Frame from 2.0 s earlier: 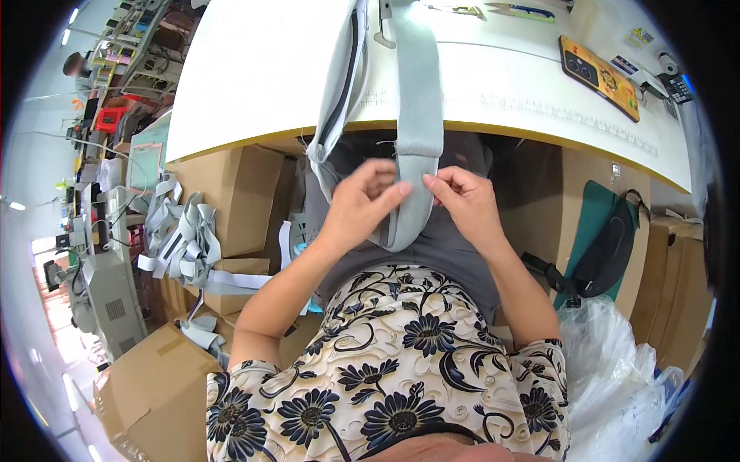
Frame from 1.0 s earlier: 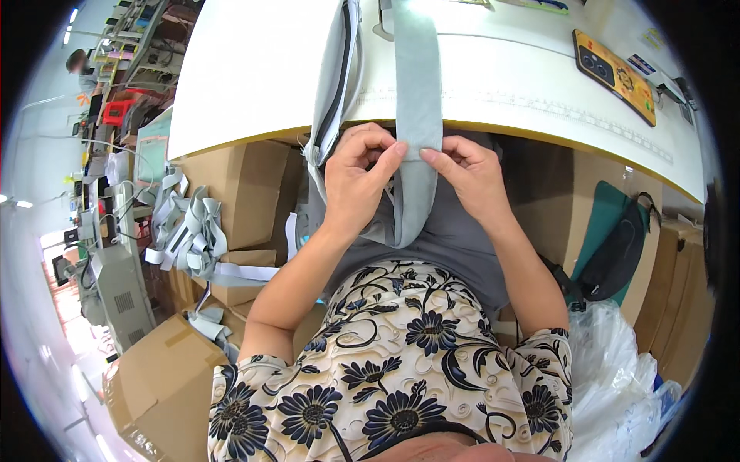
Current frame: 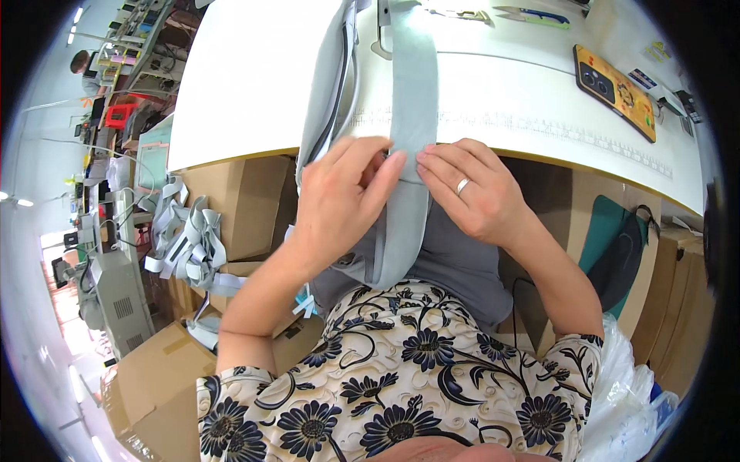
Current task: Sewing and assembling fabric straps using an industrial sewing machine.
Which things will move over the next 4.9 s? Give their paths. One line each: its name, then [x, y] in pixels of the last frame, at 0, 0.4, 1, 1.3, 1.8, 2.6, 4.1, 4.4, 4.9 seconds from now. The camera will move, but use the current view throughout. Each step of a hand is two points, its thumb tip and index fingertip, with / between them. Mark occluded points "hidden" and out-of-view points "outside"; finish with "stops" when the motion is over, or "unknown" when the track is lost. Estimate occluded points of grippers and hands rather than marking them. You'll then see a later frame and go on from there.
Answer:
grey fabric loop with zipper: [413, 144] [408, 160] [410, 144] [416, 117] [417, 120] [417, 117] [429, 90] [357, 154] [458, 285]
left hand: [400, 158]/[388, 152] [427, 104]/[419, 67] [421, 95]/[425, 65] [418, 48]/[418, 31] [416, 67]/[422, 49] [410, 84]/[427, 67] [413, 136]/[421, 108] [376, 177]/[356, 116] [409, 360]/[463, 301]
right hand: [446, 193]/[433, 167] [450, 207]/[437, 180] [452, 148]/[437, 119] [452, 89]/[435, 68] [449, 136]/[435, 107] [463, 92]/[445, 69] [436, 200]/[441, 170] [420, 237]/[412, 201] [463, 218]/[443, 127]

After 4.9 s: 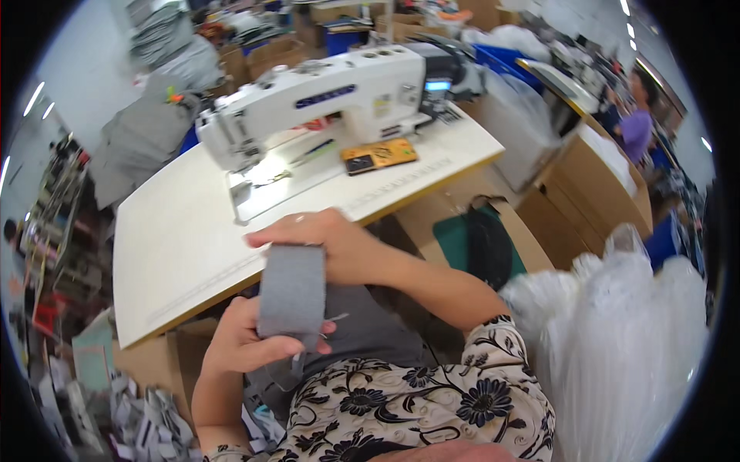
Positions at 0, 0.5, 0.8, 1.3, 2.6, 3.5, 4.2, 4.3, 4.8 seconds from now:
grey fabric loop with zipper: [293, 295] [225, 290] [244, 255] [257, 259] [261, 273] [263, 253] [264, 256] stops
left hand: [291, 336]/[309, 307] [222, 399]/[224, 379] [162, 214]/[162, 209] [240, 219]/[240, 211] [255, 241]/[244, 213] [251, 215]/[249, 205] [252, 211]/[249, 197] stops
right hand: [281, 270]/[250, 238] [280, 215]/[261, 209] [256, 288]/[254, 294] [272, 295]/[265, 303] [278, 251]/[268, 243] [277, 213]/[262, 210] stops

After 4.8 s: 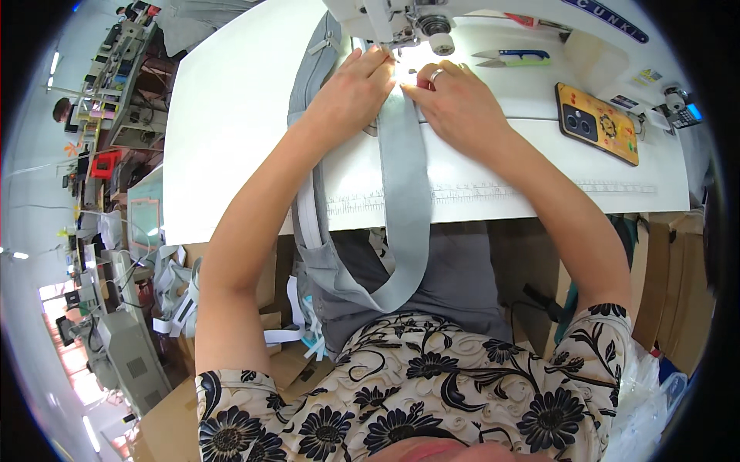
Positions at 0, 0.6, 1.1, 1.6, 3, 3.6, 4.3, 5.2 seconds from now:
grey fabric loop with zipper: [404, 162] [399, 168] [399, 168] [399, 168] [399, 168] [399, 168] [399, 168] [399, 201]
long white tape strip: hidden hidden hidden hidden hidden hidden [546, 362] [502, 355]
left hand: [393, 82]/[395, 63] outside outside outside outside outside outside [431, 141]/[404, 136]
right hand: [430, 101]/[420, 93] [566, 265]/[570, 249] [626, 419]/[642, 408] unknown

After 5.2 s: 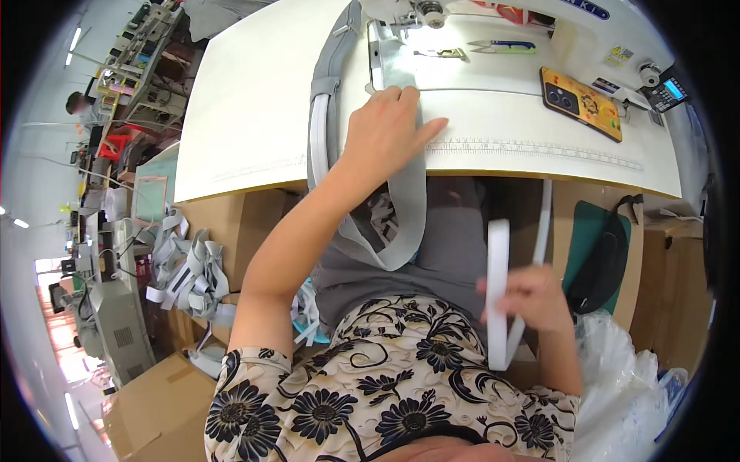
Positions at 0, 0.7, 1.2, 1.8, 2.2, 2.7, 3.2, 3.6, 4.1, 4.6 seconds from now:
grey fabric loop with zipper: [406, 173] [410, 155] [412, 178] [402, 168] [405, 126] [408, 153] [409, 151] [402, 143] [417, 133] [403, 133]
long white tape strip: [499, 329] [452, 187] [451, 175] [454, 186] [452, 195] [447, 198] [451, 194] [448, 188] [458, 178] [458, 178]
left hand: [438, 119]/[414, 115] [407, 102]/[399, 108] [419, 140]/[402, 135] [397, 136]/[399, 135] [420, 154]/[418, 144] [403, 67]/[383, 62] [405, 73]/[382, 51] [409, 78]/[380, 40] [413, 186]/[417, 163] [410, 195]/[401, 194]
right hand: [490, 297]/[476, 286] [415, 85]/[417, 83] [416, 95]/[417, 88] [414, 126]/[409, 120] [429, 120]/[416, 104] [431, 129]/[421, 111] [433, 124]/[423, 107] [429, 110]/[421, 93] [419, 216]/[423, 194] [409, 213]/[396, 209]

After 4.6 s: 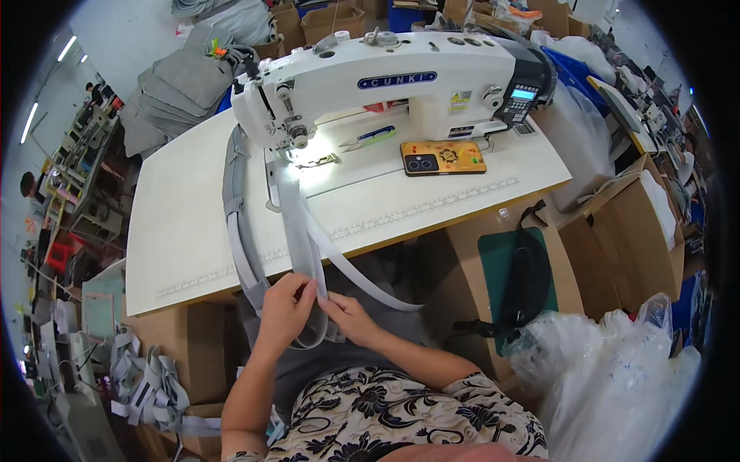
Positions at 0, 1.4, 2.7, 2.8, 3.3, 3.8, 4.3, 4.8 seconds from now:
grey fabric loop with zipper: [299, 237] [308, 253] [305, 266] [306, 266] [300, 257] [291, 254] [301, 258] [299, 259]
long white tape strip: [345, 266] [330, 310] [334, 322] [334, 322] [341, 330] [327, 346] [346, 353] [345, 303]
left hand: [315, 285]/[308, 287] [325, 309]/[313, 281] [317, 324]/[316, 297] [319, 326]/[319, 299] [308, 284]/[305, 289] [290, 186]/[273, 184] [302, 217]/[272, 185] [299, 223]/[273, 188]
right hand: [320, 301]/[310, 301] [334, 299]/[329, 300] [319, 294]/[320, 298] [322, 291]/[323, 301] [327, 289]/[325, 283] [322, 306]/[309, 290] [341, 307]/[325, 291] [326, 256]/[313, 241]

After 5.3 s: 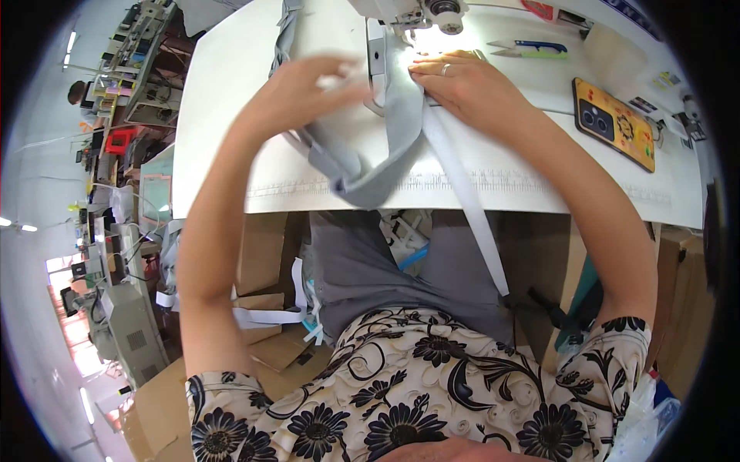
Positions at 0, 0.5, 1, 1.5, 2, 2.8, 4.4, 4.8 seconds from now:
grey fabric loop with zipper: [401, 121] [417, 182] [423, 196] [423, 208] [417, 208] [413, 199] [416, 193] [422, 204]
long white tape strip: [465, 191] [477, 199] [477, 199] [464, 236] [442, 244] [430, 281] [447, 285] [458, 284]
left hand: [369, 107]/[348, 81] [388, 293]/[390, 267] [423, 205]/[399, 192] [426, 226]/[405, 198] [421, 232]/[408, 225] [409, 213]/[402, 208] [428, 102]/[400, 60] [427, 159]/[404, 107]
right hand: [436, 89]/[423, 77] [420, 246]/[413, 247] [411, 245]/[407, 241] [474, 232]/[474, 223] [437, 225]/[434, 221] [431, 192]/[414, 216] [462, 198]/[443, 168] [467, 211]/[453, 181]

